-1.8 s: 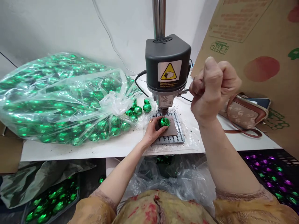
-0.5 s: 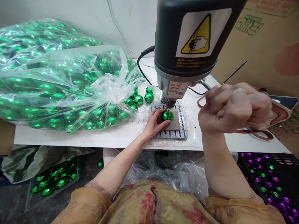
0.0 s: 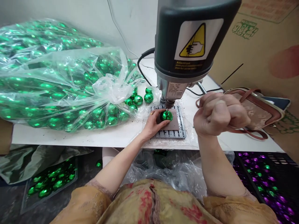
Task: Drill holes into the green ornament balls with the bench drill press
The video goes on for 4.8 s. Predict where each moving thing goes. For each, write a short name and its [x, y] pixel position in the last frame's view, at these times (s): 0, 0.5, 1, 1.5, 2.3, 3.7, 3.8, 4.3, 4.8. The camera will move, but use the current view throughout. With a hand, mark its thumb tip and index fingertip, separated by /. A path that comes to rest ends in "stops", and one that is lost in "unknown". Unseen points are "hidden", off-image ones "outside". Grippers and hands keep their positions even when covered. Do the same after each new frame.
drill press feed lever: [204, 91] [212, 77] [211, 77] [212, 76] [215, 77] [208, 86] [207, 86] [207, 88] [212, 78]
green ornament ball: [167, 116] [165, 127] hidden hidden hidden hidden hidden hidden hidden
green ornament ball: [149, 98] [149, 98] [148, 97] [150, 96] [163, 114] [167, 116] [167, 116] [167, 116] [171, 159]
left hand: [170, 120]/[166, 110] [171, 132]/[166, 122] [151, 101]/[152, 99] [153, 94]/[149, 91] [167, 119]/[162, 108] [171, 121]/[164, 111] [171, 121]/[164, 110] [171, 120]/[164, 111] [175, 175]/[178, 160]
right hand: [216, 103]/[220, 117] [272, 11]/[263, 59] [271, 16]/[257, 63] [272, 16]/[244, 73] [274, 31]/[238, 83] [231, 88]/[223, 111] [231, 90]/[222, 111] [224, 95]/[221, 114] [261, 35]/[240, 84]

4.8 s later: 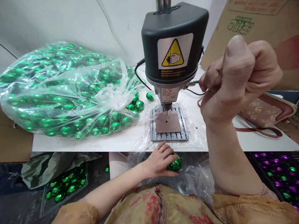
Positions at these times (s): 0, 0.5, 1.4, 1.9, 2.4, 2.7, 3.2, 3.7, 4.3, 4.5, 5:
drill press feed lever: [199, 82] [197, 81] [201, 81] [201, 81] [203, 75] [202, 72] [200, 84] [197, 88] [198, 88] [200, 80] [199, 80]
green ornament ball: [150, 96] [150, 96] [164, 118] [164, 120] [166, 117] [168, 118] [168, 118] [168, 118] [167, 119] [166, 124] hidden
left hand: [180, 179]/[182, 163] [156, 94]/[154, 91] [166, 122]/[163, 112] [165, 121]/[162, 115] [169, 120]/[164, 112] [171, 122]/[165, 113] [171, 122]/[165, 113] [171, 123]/[165, 113] [171, 122]/[166, 113] [171, 126]/[163, 120] [147, 111]/[149, 108]
right hand: [234, 41]/[226, 85] [239, 42]/[224, 90] [238, 44]/[228, 85] [238, 42]/[227, 85] outside/[232, 49] outside/[232, 39] [228, 63]/[227, 99] [215, 88]/[217, 112] [213, 94]/[216, 114] [229, 38]/[228, 80] [234, 34]/[226, 76]

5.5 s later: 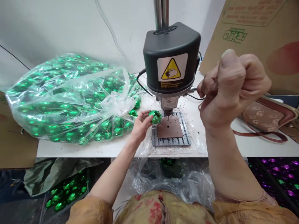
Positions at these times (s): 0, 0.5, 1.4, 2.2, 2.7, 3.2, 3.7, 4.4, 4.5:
green ornament ball: [155, 118] [165, 122] [169, 123] [170, 123] [178, 168] hidden hidden hidden hidden
green ornament ball: hidden [139, 119] [139, 119] [139, 119] [139, 119] [139, 117] [157, 121] [167, 123] [168, 123]
left hand: [152, 113]/[149, 111] [165, 123]/[160, 119] [173, 128]/[166, 118] [173, 128]/[166, 118] [182, 179]/[182, 168] [146, 118]/[140, 117] [152, 117]/[155, 111] [168, 127]/[164, 117] [169, 127]/[165, 118]
right hand: [228, 54]/[219, 91] [228, 57]/[222, 92] [221, 87]/[222, 112] [215, 87]/[218, 111] [225, 49]/[223, 87] [228, 48]/[219, 87] [228, 50]/[220, 87] [230, 49]/[224, 89] [229, 50]/[224, 89]

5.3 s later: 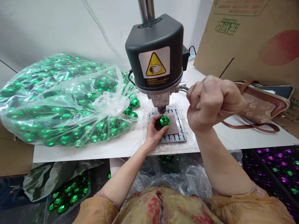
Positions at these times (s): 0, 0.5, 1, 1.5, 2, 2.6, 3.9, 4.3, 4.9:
green ornament ball: [164, 121] [164, 122] [164, 122] [170, 167] hidden hidden hidden hidden hidden
green ornament ball: [134, 116] [134, 116] [134, 116] [134, 116] [134, 113] [158, 120] [164, 121] [163, 122] [165, 137]
left hand: [169, 125]/[161, 116] [168, 125]/[161, 116] [168, 124]/[160, 117] [159, 144]/[159, 137] [141, 117]/[136, 109] [161, 122]/[155, 114] [168, 126]/[162, 116] [169, 126]/[162, 116] [172, 139]/[165, 129]
right hand: [206, 81]/[210, 107] [199, 98]/[205, 115] [202, 72]/[209, 101] [208, 33]/[207, 73] [211, 36]/[208, 78] [212, 42]/[212, 84] [199, 96]/[206, 115] [196, 102]/[205, 117] [204, 37]/[213, 77]

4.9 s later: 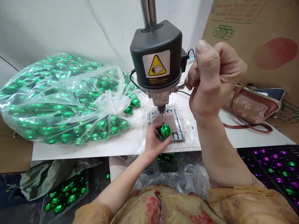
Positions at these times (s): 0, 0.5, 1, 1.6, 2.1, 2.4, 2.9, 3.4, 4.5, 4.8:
green ornament ball: [129, 110] [137, 109] [143, 108] [158, 116] [162, 118] [163, 120] [164, 120] [164, 120] [168, 143] [170, 167]
left hand: [171, 137]/[164, 128] [137, 110]/[139, 109] [143, 107]/[142, 104] [161, 120]/[155, 113] [166, 124]/[159, 114] [167, 123]/[160, 115] [168, 125]/[161, 116] [168, 125]/[161, 116] [175, 150]/[170, 139] [160, 136]/[159, 130]
right hand: [200, 42]/[209, 77] [204, 44]/[204, 80] [206, 45]/[204, 82] [206, 51]/[204, 87] [208, 53]/[207, 87] [206, 54]/[210, 87] [202, 72]/[208, 100] [197, 90]/[203, 110] [202, 38]/[208, 72] [205, 42]/[204, 78]

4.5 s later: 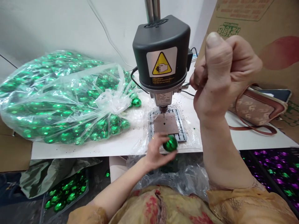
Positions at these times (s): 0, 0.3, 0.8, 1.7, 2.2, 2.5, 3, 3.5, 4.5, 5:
drill press feed lever: [190, 83] [189, 84] [189, 83] [191, 85] [191, 88] [190, 90] [190, 92] [190, 94] [189, 84] [190, 85]
green ornament ball: [170, 144] [172, 168] hidden hidden hidden hidden hidden hidden hidden hidden
green ornament ball: [136, 103] [136, 103] [145, 103] [165, 121] [166, 120] [165, 120] [165, 120] [165, 121] hidden hidden
left hand: [177, 151]/[171, 140] [162, 137]/[161, 131] [149, 104]/[143, 101] [167, 125]/[162, 115] stops
right hand: [213, 34]/[217, 72] [216, 38]/[213, 78] [216, 41]/[214, 82] [218, 44]/[216, 84] [212, 77]/[215, 105] [207, 87]/[211, 109] [201, 100]/[207, 115] [201, 101]/[207, 117] [214, 47]/[214, 84] [215, 49]/[213, 87]

